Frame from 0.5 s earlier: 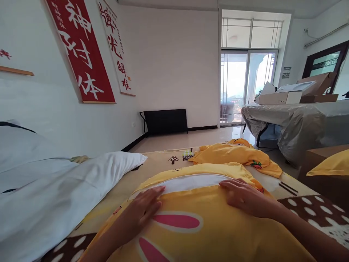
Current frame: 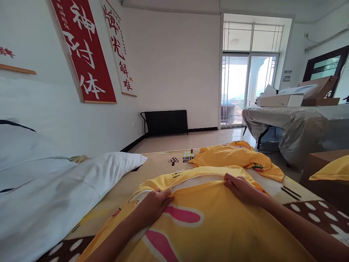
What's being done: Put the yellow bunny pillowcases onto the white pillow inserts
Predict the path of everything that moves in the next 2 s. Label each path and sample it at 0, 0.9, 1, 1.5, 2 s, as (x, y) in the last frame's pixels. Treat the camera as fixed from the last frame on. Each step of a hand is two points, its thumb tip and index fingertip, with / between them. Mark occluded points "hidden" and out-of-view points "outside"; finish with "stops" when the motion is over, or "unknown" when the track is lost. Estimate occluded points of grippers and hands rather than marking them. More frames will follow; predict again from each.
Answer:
yellow bunny pillowcase with white insert: (196, 217) (191, 225) (197, 227) (191, 217) (199, 207)
left hand: (172, 195)/(167, 204) (142, 186)/(121, 194) (148, 197)/(130, 207) (232, 221)/(228, 197) (241, 214)/(237, 214)
right hand: (226, 182)/(228, 188) (229, 172)/(233, 173) (229, 181)/(236, 187) (227, 179)/(223, 181) (247, 184)/(238, 176)

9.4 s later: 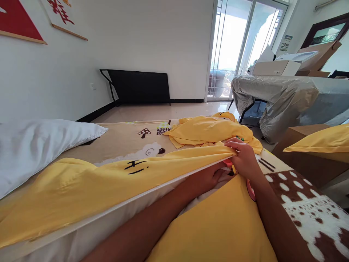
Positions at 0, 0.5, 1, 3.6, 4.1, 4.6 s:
left hand: (226, 169)/(233, 168) (224, 163)/(229, 156) (224, 165)/(230, 159) unknown
right hand: (230, 156)/(220, 150) (230, 158)/(225, 159) (229, 159)/(223, 161) (218, 163)/(215, 164) (218, 161)/(215, 159) (229, 144)/(226, 147)

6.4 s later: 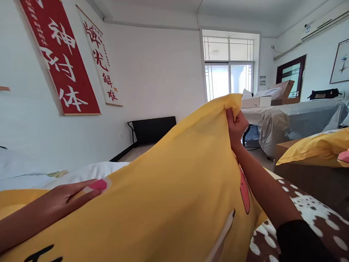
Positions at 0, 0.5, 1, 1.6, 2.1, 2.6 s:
yellow bunny pillowcase with white insert: (164, 200) (121, 191) (134, 192) (138, 199) (139, 175) (145, 185)
right hand: (228, 108)/(229, 120) (215, 120)/(214, 126) (193, 136)/(194, 139) (195, 202)/(191, 195) (198, 193)/(200, 194) (203, 192)/(202, 195)

